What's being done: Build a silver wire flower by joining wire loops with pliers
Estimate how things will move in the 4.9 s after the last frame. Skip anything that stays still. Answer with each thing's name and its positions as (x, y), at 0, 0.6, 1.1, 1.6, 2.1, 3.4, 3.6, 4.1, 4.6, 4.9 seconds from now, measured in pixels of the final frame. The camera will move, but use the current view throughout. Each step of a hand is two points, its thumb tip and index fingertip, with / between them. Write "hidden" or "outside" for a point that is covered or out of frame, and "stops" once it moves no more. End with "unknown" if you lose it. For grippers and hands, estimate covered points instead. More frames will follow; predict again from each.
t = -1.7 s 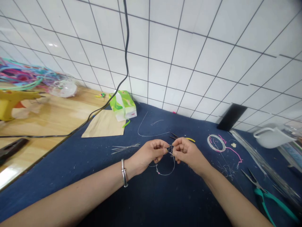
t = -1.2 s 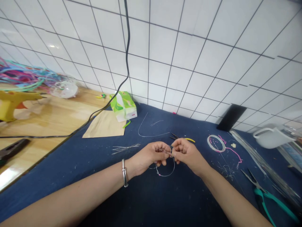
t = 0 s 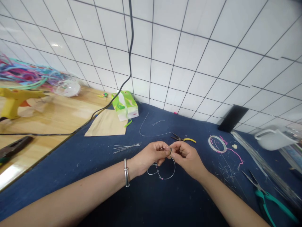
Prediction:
silver wire flower ring with loops: (165, 166) (166, 165) (167, 167) (168, 167) (169, 166) (168, 161) (168, 165) (169, 161) stops
left hand: (172, 152)/(170, 153) (171, 151)/(169, 151) (173, 152)/(173, 155) (172, 157)/(172, 158) (173, 150)/(172, 158) (168, 145)/(166, 148) (169, 149)/(168, 151) (169, 148)/(168, 151) (170, 145)/(170, 149) (171, 145)/(170, 149)
right hand: (172, 154)/(171, 150) (174, 152)/(173, 149) (176, 150)/(174, 146) (176, 151)/(174, 146) (176, 150)/(174, 152) (177, 149)/(177, 152) (175, 150)/(175, 152) (178, 148)/(177, 153) (179, 146)/(178, 150) (178, 146)/(177, 150)

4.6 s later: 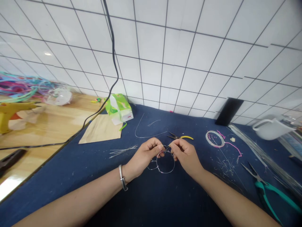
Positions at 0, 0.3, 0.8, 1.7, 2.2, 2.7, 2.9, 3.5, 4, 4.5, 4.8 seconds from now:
silver wire flower ring with loops: (165, 161) (164, 163) (163, 165) (163, 164) (165, 161) (164, 170) (166, 176) (166, 182) (166, 173) (167, 174) (168, 176)
left hand: (163, 145)/(163, 149) (164, 145)/(164, 149) (162, 145)/(162, 146) (163, 147)/(163, 150) (161, 146)/(163, 149) (161, 149)/(163, 154) (166, 155)/(169, 155) (173, 171)/(168, 170) (170, 163)/(164, 161) (172, 163)/(169, 162) (173, 164)/(173, 167)
right hand: (173, 145)/(172, 148) (172, 145)/(171, 149) (171, 148)/(169, 152) (171, 147)/(171, 150) (174, 146)/(173, 149) (174, 151)/(173, 154) (175, 156)/(174, 159) (177, 162)/(175, 165) (177, 161)/(176, 158) (175, 168)/(174, 169) (176, 165)/(175, 169)

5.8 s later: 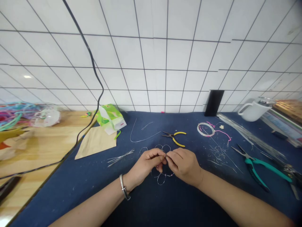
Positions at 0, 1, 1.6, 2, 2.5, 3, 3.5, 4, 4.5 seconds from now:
silver wire flower ring with loops: (165, 168) (164, 169) (163, 163) (161, 162) (158, 159) (155, 164) (154, 168) (154, 170) (155, 170)
small yellow-handled pliers: (174, 136) (174, 136) (174, 136) (176, 141) (175, 148) (175, 153) (174, 155) stops
left hand: (165, 157)/(167, 159) (162, 159)/(166, 159) (162, 152)/(163, 155) (161, 151)/(161, 153) (158, 147)/(158, 152) (157, 150)/(157, 153) (157, 154)/(158, 156) (157, 156)/(157, 158) (157, 156)/(158, 158)
right hand: (170, 160)/(168, 157) (171, 159)/(169, 161) (173, 150)/(175, 134) (179, 148)/(178, 139) (175, 151)/(175, 150) (171, 159)/(171, 155) (170, 160)/(171, 159) (170, 161)/(171, 161) (170, 162)/(171, 162)

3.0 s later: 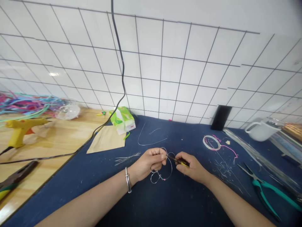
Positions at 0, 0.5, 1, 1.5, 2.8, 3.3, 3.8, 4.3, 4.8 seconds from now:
silver wire flower ring with loops: (163, 168) (162, 172) (162, 175) (163, 175) (164, 174) (166, 168) (165, 164) (166, 162) (168, 161)
small yellow-handled pliers: (181, 161) (180, 163) (180, 164) (180, 165) (178, 163) (179, 159) (177, 158) stops
right hand: (178, 167)/(177, 163) (177, 167)/(177, 166) (177, 168)/(177, 169) (177, 169)/(177, 170) (177, 167)/(176, 169) (178, 162)/(177, 161) (178, 161)/(180, 156) (179, 161)/(180, 156) (178, 159)/(180, 153)

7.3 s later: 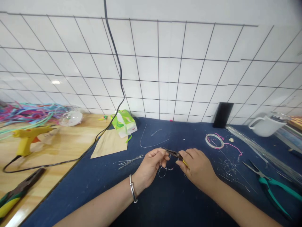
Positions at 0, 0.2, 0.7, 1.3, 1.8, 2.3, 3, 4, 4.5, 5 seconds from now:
silver wire flower ring with loops: (166, 163) (166, 162) (168, 159) (158, 136) (167, 124) stops
small yellow-handled pliers: (179, 156) (179, 158) (178, 157) (167, 139) (176, 127) (176, 128) stops
left hand: (165, 150)/(168, 155) (165, 151)/(167, 154) (165, 152)/(168, 153) (153, 133)/(157, 135) (165, 122)/(167, 123) (163, 124)/(166, 125) (163, 125)/(166, 125) (163, 123)/(166, 124) (164, 125)/(166, 126) (164, 125)/(167, 128)
right hand: (179, 162)/(181, 154) (179, 161)/(181, 153) (179, 161)/(181, 153) (167, 143)/(170, 134) (178, 132)/(180, 123) (178, 132)/(179, 124) (179, 132)/(179, 123) (178, 134)/(180, 125) stops

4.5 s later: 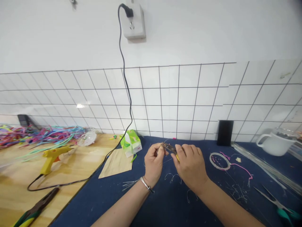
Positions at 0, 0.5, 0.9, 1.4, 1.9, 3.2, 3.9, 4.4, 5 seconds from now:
silver wire flower ring with loops: (165, 147) (165, 148) (164, 147) (164, 149) (164, 158) (167, 158) (165, 169) (165, 164) (167, 160)
small yellow-handled pliers: (175, 151) (174, 150) (174, 150) (176, 149) (179, 153) (181, 152) (180, 159) (181, 155) (181, 153)
left hand: (163, 146)/(165, 147) (163, 147)/(165, 149) (163, 146)/(165, 149) (164, 146)/(166, 148) (164, 152)/(165, 156) (167, 153)/(167, 158) (166, 160)/(165, 164) (167, 152)/(167, 157) (166, 152)/(167, 156)
right hand: (175, 154)/(177, 146) (176, 154)/(177, 146) (177, 155)/(177, 147) (179, 154)/(179, 146) (182, 156)/(180, 150) (182, 155)/(180, 151) (180, 162)/(179, 160) (179, 158)/(179, 156) (180, 155)/(179, 153)

